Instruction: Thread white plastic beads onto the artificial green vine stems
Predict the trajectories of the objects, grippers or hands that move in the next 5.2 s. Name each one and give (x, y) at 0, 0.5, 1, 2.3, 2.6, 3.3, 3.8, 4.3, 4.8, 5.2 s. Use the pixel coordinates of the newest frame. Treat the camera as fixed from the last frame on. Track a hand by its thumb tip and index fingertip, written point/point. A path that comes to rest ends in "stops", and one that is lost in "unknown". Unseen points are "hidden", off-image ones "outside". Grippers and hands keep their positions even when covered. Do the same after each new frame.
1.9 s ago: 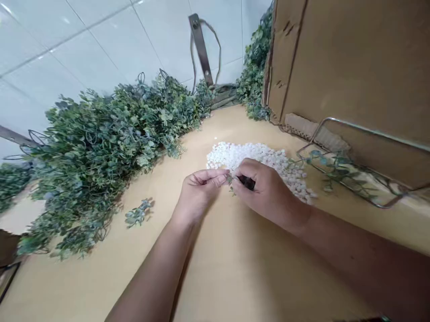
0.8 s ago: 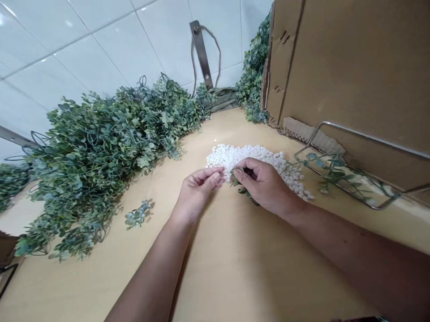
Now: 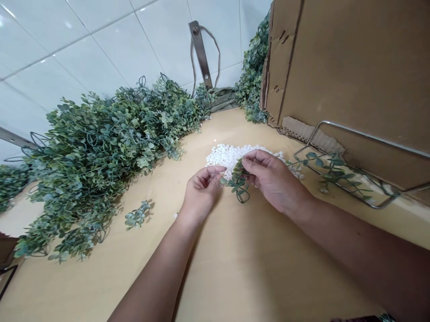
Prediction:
left hand: (230, 175)/(226, 171) (234, 176)/(229, 180) (213, 191)/(209, 191) (229, 179)/(225, 175) (231, 180)/(225, 176) (230, 179)/(227, 175) (229, 177)/(226, 175) (231, 180)/(227, 177) (228, 180)/(225, 177) (232, 180)/(227, 178)
right hand: (237, 160)/(241, 164) (235, 165)/(238, 158) (229, 183)/(237, 194) (229, 181)/(231, 190) (231, 179)/(238, 188) (234, 179)/(235, 187) (237, 180)/(243, 188) (236, 183)/(240, 191) (229, 181)/(231, 188) (230, 182)/(232, 189)

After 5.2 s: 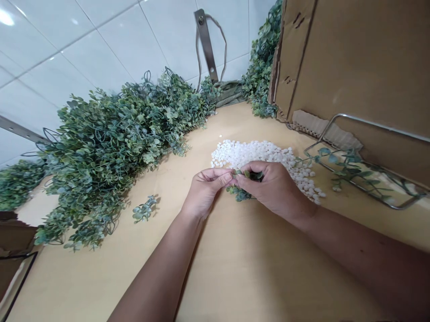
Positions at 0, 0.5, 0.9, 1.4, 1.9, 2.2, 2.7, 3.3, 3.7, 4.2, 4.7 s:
green vine sprig with white beads: (243, 185) (243, 184) (243, 184) (243, 183) (243, 183) (244, 183) (243, 183) (243, 185) (242, 183) (245, 181) (256, 171)
left hand: (238, 176)/(233, 174) (240, 173)/(234, 170) (236, 171)/(233, 168) (239, 173)/(236, 170) (238, 173)/(235, 170) (238, 173)/(235, 170) (238, 174)/(235, 170) (243, 176)/(238, 174) (242, 176)/(236, 171) (246, 174)/(238, 170) (251, 179)/(248, 164)
right hand: (236, 178)/(238, 186) (236, 176)/(238, 183) (236, 172)/(237, 181) (239, 176)/(237, 183) (239, 177)/(241, 184) (239, 177)/(242, 183) (238, 177)/(242, 185) (239, 179)/(243, 187) (238, 174)/(236, 182) (236, 174)/(238, 183) (257, 142)/(264, 152)

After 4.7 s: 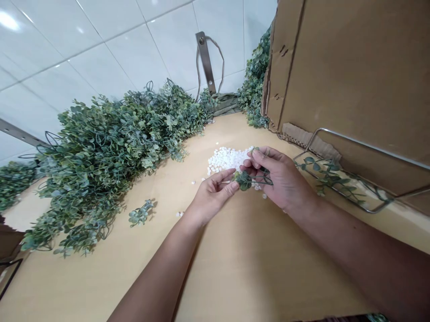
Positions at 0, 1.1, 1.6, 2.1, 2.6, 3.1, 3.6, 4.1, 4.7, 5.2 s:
green vine sprig with white beads: (249, 177) (234, 185) (240, 177) (237, 185) (234, 188) (235, 191) (248, 197) (237, 192) (242, 185) (248, 180)
left hand: (244, 184)/(242, 170) (234, 181)/(229, 177) (234, 179)/(227, 170) (239, 182)/(230, 171) (235, 179)/(230, 179) (234, 182)/(226, 178) (240, 181)/(230, 175) (231, 180)/(226, 176) (200, 217)/(183, 196) (203, 197)/(200, 191)
right hand: (250, 150)/(256, 160) (237, 185)/(232, 182) (239, 165)/(237, 167) (235, 171)/(232, 174) (233, 175)/(228, 180) (233, 179)/(235, 182) (229, 181)/(237, 175) (232, 177)/(228, 182) (239, 173)/(236, 179) (245, 168)/(243, 174)

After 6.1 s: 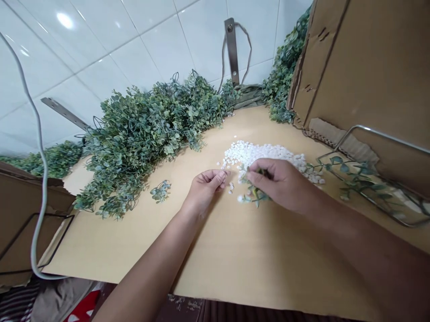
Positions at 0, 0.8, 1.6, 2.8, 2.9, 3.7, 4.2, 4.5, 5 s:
green vine sprig with white beads: (255, 188) (247, 191) (247, 191) (247, 194) (247, 194) (247, 197) (321, 145) (390, 170) (342, 176)
left hand: (231, 173)/(230, 176) (237, 182)/(234, 177) (237, 184)/(234, 179) (242, 187)/(238, 183) (245, 189)/(238, 184) (245, 187)/(239, 184) (268, 206)/(274, 189) (351, 236)/(343, 193) (290, 181)/(287, 165)
right hand: (248, 176)/(253, 184) (241, 185)/(242, 194) (242, 185)/(242, 193) (243, 186)/(244, 195) (243, 186)/(244, 195) (242, 188)/(244, 194) (323, 117)/(316, 132) (374, 150)/(372, 155) (343, 176)/(343, 170)

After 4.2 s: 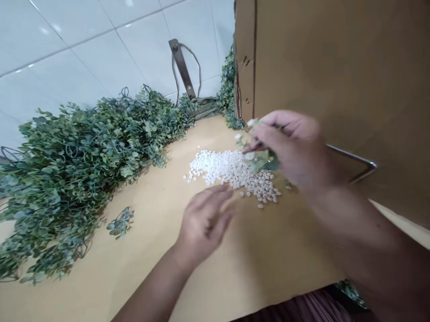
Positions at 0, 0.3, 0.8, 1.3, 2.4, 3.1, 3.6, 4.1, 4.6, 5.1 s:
green vine sprig with white beads: (259, 150) (309, 161) (285, 169) (294, 172) (293, 178) (280, 166) (276, 163) hidden hidden hidden
small green leafy vine sprig: (121, 223) (121, 223) (121, 223) (121, 223) (121, 223) (121, 223) (121, 223) (121, 223) (117, 191) (200, 188)
pile of white plastic beads: (228, 170) (225, 168) (217, 163) (218, 167) (203, 163) (206, 168) (201, 163) (199, 168) stops
left hand: (233, 211)/(236, 193) (299, 219)/(289, 183) (250, 181)/(246, 167) (282, 195)/(276, 177) (234, 165)/(233, 158) (266, 163)/(275, 156) (238, 173)/(237, 168) (159, 189)/(162, 181) (130, 192)/(130, 190) (195, 184)/(198, 182)
right hand: (255, 128)/(254, 140) (297, 147)/(298, 151) (286, 170)/(286, 163) (301, 176)/(295, 171) (299, 178)/(300, 175) (285, 183)/(281, 170) (276, 179)/(273, 169) (222, 199)/(226, 206) (210, 196)/(206, 193) (210, 180)/(213, 186)

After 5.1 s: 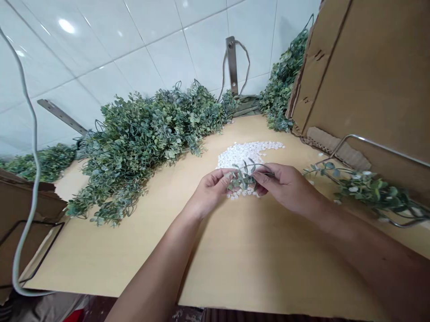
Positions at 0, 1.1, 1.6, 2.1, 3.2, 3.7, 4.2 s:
small green leafy vine sprig: (243, 179) (250, 183) (261, 191) (248, 209) (252, 208) stops
left hand: (238, 175)/(237, 175) (244, 187)/(239, 184) (223, 197)/(230, 197) (242, 188)/(240, 181) (245, 191)/(242, 188) (246, 190)/(243, 187) (249, 192)/(244, 189)
right hand: (251, 174)/(251, 182) (254, 168)/(259, 183) (256, 169)/(257, 181) (244, 194)/(250, 206) (249, 195)/(253, 205) stops

